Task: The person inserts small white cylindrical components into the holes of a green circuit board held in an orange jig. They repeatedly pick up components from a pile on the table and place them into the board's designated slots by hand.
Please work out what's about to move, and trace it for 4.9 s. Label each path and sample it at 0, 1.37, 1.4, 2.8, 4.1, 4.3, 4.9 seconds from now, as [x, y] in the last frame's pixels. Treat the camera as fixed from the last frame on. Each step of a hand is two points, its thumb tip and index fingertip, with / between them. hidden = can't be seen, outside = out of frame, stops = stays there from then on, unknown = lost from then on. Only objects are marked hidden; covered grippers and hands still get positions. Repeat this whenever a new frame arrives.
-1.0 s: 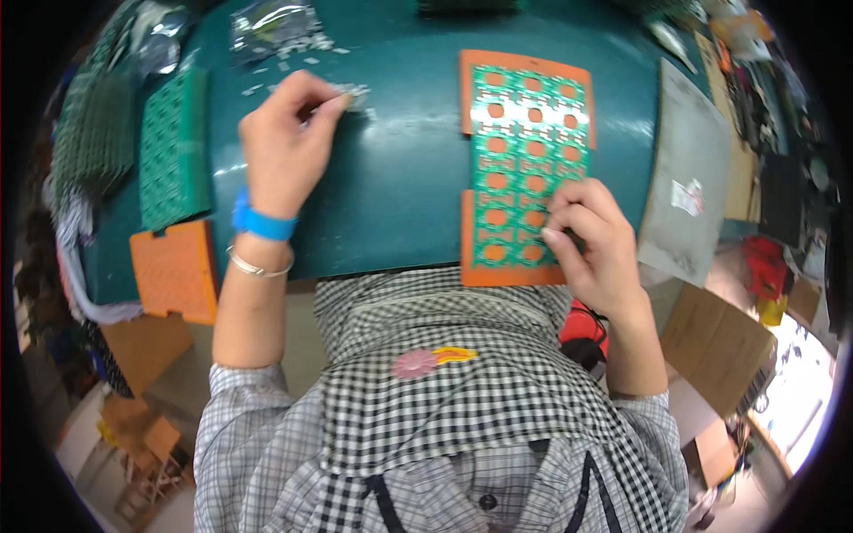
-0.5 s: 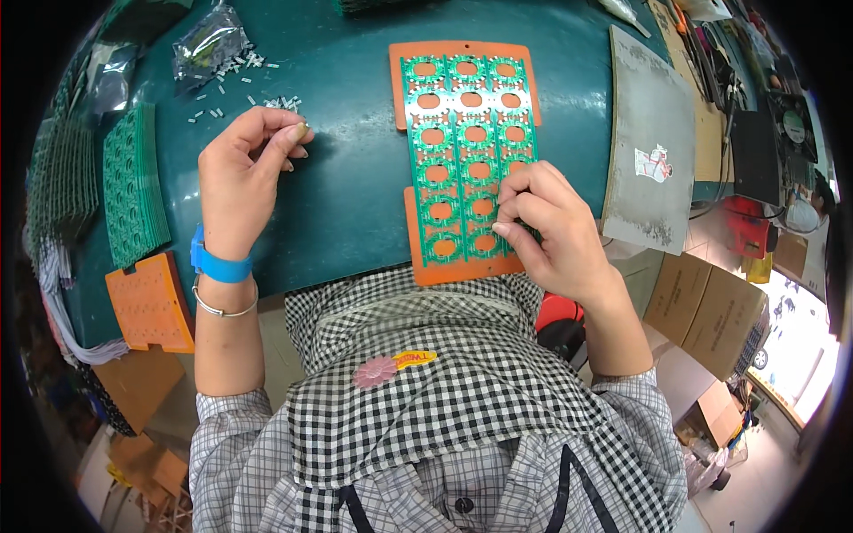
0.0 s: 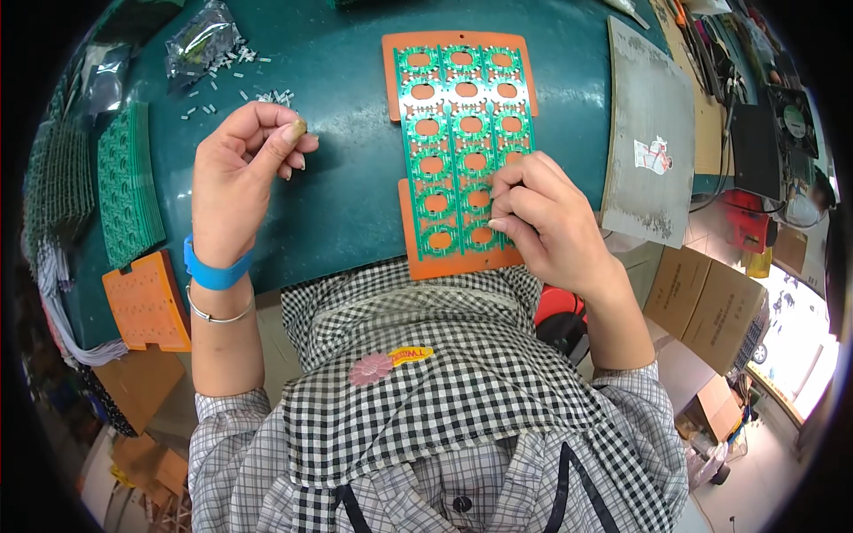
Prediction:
handful of small white components: [301, 128] [415, 189] [419, 192] hidden hidden hidden hidden
left hand: [295, 124]/[302, 126] [403, 187]/[406, 184] [409, 189]/[412, 186] [405, 148]/[413, 150] [425, 137]/[443, 115] [410, 145]/[424, 127] [415, 160]/[421, 141]
right hand: [500, 220]/[511, 215] [487, 231]/[494, 211] [488, 231]/[495, 207] [511, 43]/[518, 41] [537, 68]/[547, 66] [523, 79]/[532, 72] [518, 77]/[525, 69]

